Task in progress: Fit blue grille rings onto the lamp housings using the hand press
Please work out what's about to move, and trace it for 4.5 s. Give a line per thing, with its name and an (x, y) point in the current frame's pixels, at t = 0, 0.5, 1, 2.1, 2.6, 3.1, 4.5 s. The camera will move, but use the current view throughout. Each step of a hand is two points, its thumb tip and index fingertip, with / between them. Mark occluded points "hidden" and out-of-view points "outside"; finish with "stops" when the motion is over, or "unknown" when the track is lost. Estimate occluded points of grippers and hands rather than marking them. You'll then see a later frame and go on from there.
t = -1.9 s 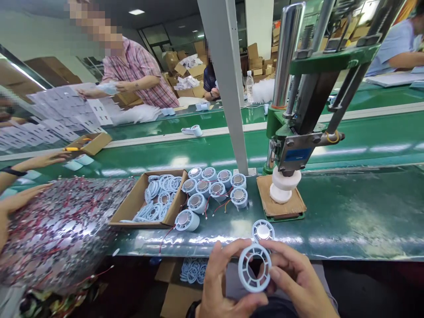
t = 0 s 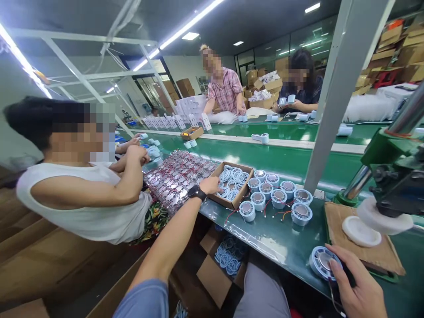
blue grille ring: hidden (231, 189) (274, 238) (297, 260) (294, 268) (238, 254) hidden
blue grille ring: hidden (232, 189) (275, 239) (273, 232) (273, 232) (273, 232) (316, 307)
blue grille ring: hidden (232, 189) (277, 235) (289, 228) stops
left hand: (223, 172)/(221, 169) (232, 183)/(230, 179) (270, 231)/(275, 222) (282, 258)/(279, 232) (292, 290)/(280, 247) (243, 262)/(240, 249) outside/(315, 280)
right hand: (330, 260)/(324, 250) (360, 272)/(364, 261) (279, 255)/(283, 227) (301, 265)/(292, 239) (309, 274)/(296, 247) (364, 287)/(361, 273) (312, 282)/(300, 244)

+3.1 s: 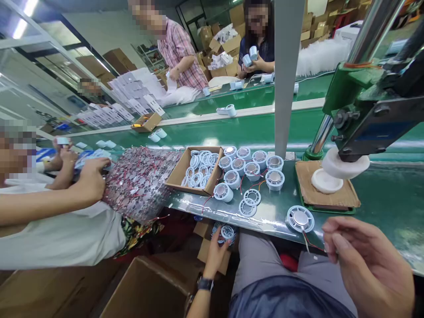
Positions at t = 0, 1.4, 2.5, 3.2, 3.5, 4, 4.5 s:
blue grille ring: (248, 208) (292, 269) (277, 251) (276, 250) (273, 255) (298, 223) (301, 220)
left hand: (232, 239)/(229, 227) (299, 314)/(291, 244) (286, 279)/(270, 230) (284, 272)/(268, 232) (277, 266)/(269, 242) (302, 237)/(292, 213) (299, 231)/(292, 207)
right hand: (333, 235)/(330, 223) (288, 246)/(275, 213) (288, 254)/(273, 233) (297, 246)/(274, 225) (295, 248)/(277, 227) (305, 231)/(310, 204) (310, 231)/(311, 203)

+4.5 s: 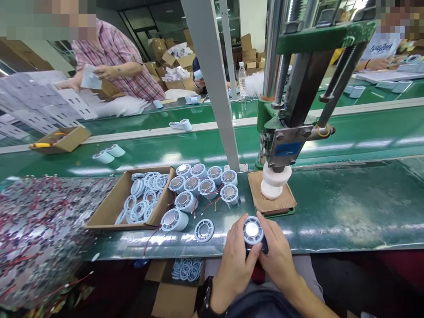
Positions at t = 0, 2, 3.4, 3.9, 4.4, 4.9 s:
blue grille ring: (204, 231) (199, 237) (235, 287) (228, 290) (223, 286) (220, 292)
blue lamp housing with wires: (252, 232) (331, 189) stops
left hand: (254, 241)/(247, 217) (216, 238)/(219, 220) outside/(214, 255) outside/(208, 261) outside/(210, 262) outside/(203, 276)
right hand: (262, 238)/(258, 211) (363, 111)/outside (258, 274)/(244, 253) (249, 268)/(236, 255) (246, 266)/(236, 255) (247, 279)/(234, 262)

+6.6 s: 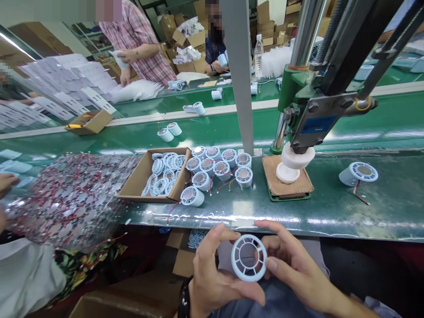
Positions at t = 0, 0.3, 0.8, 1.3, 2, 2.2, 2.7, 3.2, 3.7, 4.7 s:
blue grille ring: (249, 258) (257, 250) (254, 245) (254, 246) (252, 251) (251, 254) (236, 257) (187, 242) hidden hidden
left hand: (267, 311)/(221, 222) (256, 281)/(235, 219) (247, 259)/(234, 218) (245, 258)/(234, 218) (257, 267)/(229, 232) (255, 270)/(227, 239) (241, 282)/(227, 243) (196, 229)/(193, 228) (159, 161)/(154, 155) (161, 156)/(156, 156)
right hand: (264, 260)/(252, 226) (268, 247)/(256, 232) (261, 248)/(254, 230) (262, 249)/(255, 229) (263, 260)/(254, 228) (258, 261)/(255, 224) (253, 258)/(246, 228) (265, 216)/(261, 200) (254, 207)/(248, 197) (254, 208)/(245, 204)

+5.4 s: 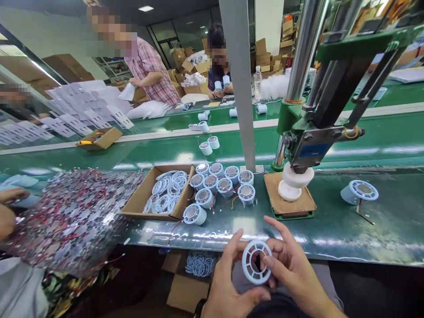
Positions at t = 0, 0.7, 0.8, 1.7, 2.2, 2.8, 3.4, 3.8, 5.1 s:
blue grille ring: (257, 261) (254, 263) (253, 265) (233, 264) (237, 268) (246, 271) (263, 276) (262, 280) (192, 262)
blue lamp housing with wires: (246, 194) (246, 194) (246, 194) (244, 192) (254, 211) (261, 221) (263, 219) (263, 219) (259, 223)
left hand: (264, 297)/(239, 231) (268, 297)/(251, 241) (267, 301)/(251, 242) (247, 285)/(226, 240) (250, 290)/(226, 244) (257, 302)/(236, 248) outside/(257, 252) outside/(257, 252) (192, 245)/(190, 246)
right hand: (263, 251)/(260, 219) (275, 247)/(260, 221) (274, 250)/(259, 222) (241, 203)/(233, 192) (250, 219)/(243, 218) (263, 239)/(255, 224) (269, 264)/(255, 255) (267, 265)/(255, 258) (253, 230)/(247, 219)

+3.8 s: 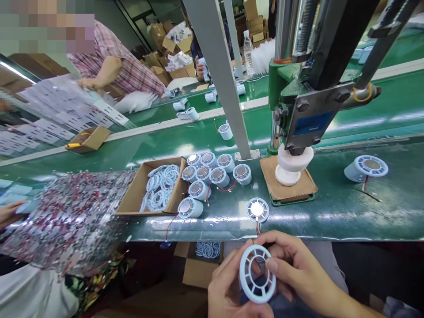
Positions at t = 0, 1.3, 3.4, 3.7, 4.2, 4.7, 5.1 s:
blue grille ring: (258, 274) (197, 250) hidden hidden hidden hidden hidden
blue grille ring: hidden hidden (232, 202) (232, 205) (230, 204) (229, 207) (211, 255)
blue lamp housing with wires: (258, 209) (256, 212) (235, 179) stops
blue lamp housing with wires: hidden hidden hidden hidden hidden (317, 222) (250, 187)
blue lamp housing with wires: hidden hidden hidden hidden hidden (336, 257) (244, 206)
left hand: outside/(254, 244) (194, 235)/(194, 235) (231, 212)/(233, 204) (233, 212)/(232, 208) (235, 214)/(229, 196) (230, 215)/(225, 201) (209, 268)/(196, 243)
right hand: (262, 260)/(251, 249) (251, 218)/(245, 208) unknown

